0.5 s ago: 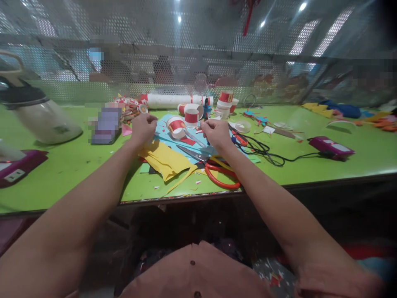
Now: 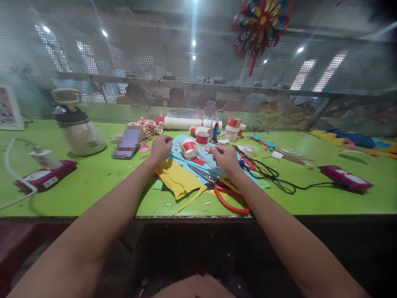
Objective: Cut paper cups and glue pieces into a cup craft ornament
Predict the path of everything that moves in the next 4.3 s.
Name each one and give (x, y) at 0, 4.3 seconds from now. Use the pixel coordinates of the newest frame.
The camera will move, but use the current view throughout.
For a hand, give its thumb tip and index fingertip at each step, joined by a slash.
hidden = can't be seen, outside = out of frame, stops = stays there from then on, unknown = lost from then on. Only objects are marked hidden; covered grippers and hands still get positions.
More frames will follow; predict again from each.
left hand: (175, 140)/(173, 136) (173, 160)/(176, 151)
right hand: (210, 146)/(211, 155) (203, 156)/(207, 166)

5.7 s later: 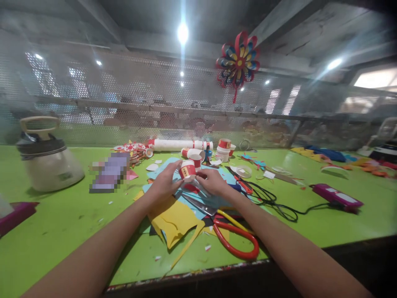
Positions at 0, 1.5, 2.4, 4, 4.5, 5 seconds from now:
slit red-and-white paper cup wall: (188, 171) (195, 180) (198, 179) hidden (238, 165) (238, 165)
short stack of red-and-white paper cups: (193, 154) (193, 154) (193, 154) (193, 154) (186, 151) (182, 165)
left hand: (184, 180)/(184, 161) (184, 182)/(179, 179) (181, 177)/(181, 177) (175, 174)/(174, 172) (173, 174)/(176, 175) (177, 172)/(174, 149)
right hand: (194, 175)/(194, 173) (209, 171)/(211, 175) (211, 171)/(209, 172) (188, 144)/(188, 141) (184, 148)/(186, 146) (184, 172)/(176, 153)

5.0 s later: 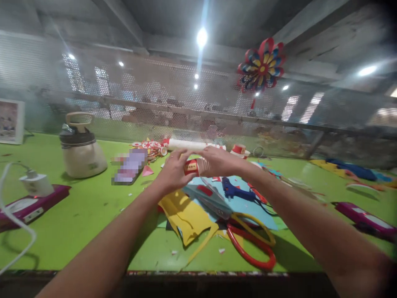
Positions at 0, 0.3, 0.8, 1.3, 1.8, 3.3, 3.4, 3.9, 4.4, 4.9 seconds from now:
short stack of red-and-white paper cups: (201, 166) (212, 185) (216, 189) (220, 174) (200, 153) stops
red-and-white paper cup: (192, 166) (202, 184) (202, 186) (185, 166) (185, 168) (198, 176) (198, 173) (198, 170) (197, 172) (187, 166)
left hand: (194, 173)/(193, 151) (205, 197)/(208, 173) (206, 200)/(209, 180) (190, 172)/(184, 164) (191, 174)/(184, 166) (197, 169)/(202, 169) (198, 170)/(201, 166) (200, 175)/(199, 160) (200, 171)/(198, 165) (190, 163)/(187, 159)
right hand: (201, 173)/(194, 154) (209, 194)/(204, 175) (213, 201)/(206, 178) (220, 183)/(218, 165) (205, 143)/(206, 137) (209, 185)/(202, 164) (208, 183)/(204, 161) (207, 181)/(206, 160) (206, 182)/(204, 163) (215, 177)/(211, 177)

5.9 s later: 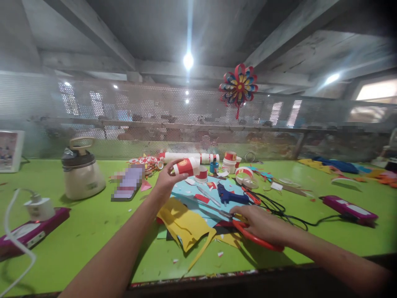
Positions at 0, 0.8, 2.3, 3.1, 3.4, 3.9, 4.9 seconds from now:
red-and-white paper cup: (185, 168) (195, 186) (197, 193) (197, 195) (199, 198) (199, 199) (200, 192)
large scissors with red and yellow handles: (234, 219) (250, 213) (250, 224) (248, 230) (246, 230) (247, 227) (248, 212)
left hand: (188, 176)/(183, 160) (191, 191)/(198, 173) (190, 198)/(201, 181) (191, 201)/(202, 184) (194, 204)/(204, 188) (193, 204)/(204, 187) (199, 199)/(205, 183)
right hand: (243, 226)/(232, 219) (244, 225)/(241, 216) (243, 231)/(238, 229) (240, 239)/(243, 241) (235, 237)/(240, 242) (241, 236)/(243, 239) (248, 223)/(246, 210)

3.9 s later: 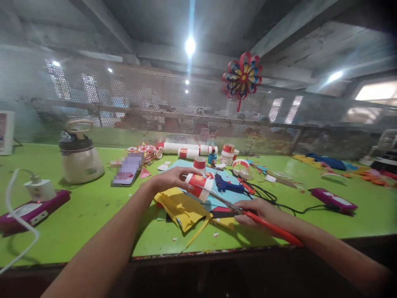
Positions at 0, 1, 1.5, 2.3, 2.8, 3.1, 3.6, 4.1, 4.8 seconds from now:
red-and-white paper cup: (198, 185) (200, 179) (201, 170) (205, 168) (208, 169) stops
large scissors with red and yellow handles: (242, 211) (243, 198) (237, 197) (232, 195) (235, 194) (240, 196) (238, 198) (236, 196) (237, 202)
left hand: (193, 190)/(203, 175) (198, 186)/(204, 172) (202, 177)/(202, 162) (202, 175)/(205, 163) (204, 174)/(207, 164) (205, 175)/(210, 169) (206, 174)/(209, 164) (207, 172)/(209, 163) (207, 173)/(206, 161)
right hand: (236, 218)/(237, 221) (243, 208)/(241, 197) (231, 207)/(234, 193) (236, 204)/(229, 190) (244, 201)/(231, 188) (250, 204)/(234, 189) (247, 205)/(233, 187) (247, 201)/(233, 186) (238, 203)/(225, 201)

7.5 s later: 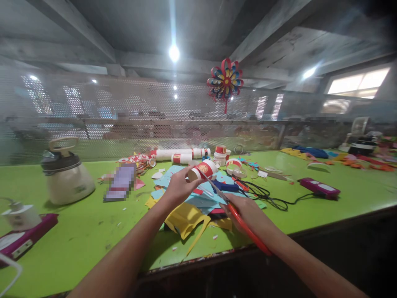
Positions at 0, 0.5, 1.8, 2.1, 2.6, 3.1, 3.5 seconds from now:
right hand: (227, 206)/(219, 201) (227, 207)/(224, 208) (226, 207)/(218, 201) (226, 209)/(218, 204) (226, 208)/(219, 204) stops

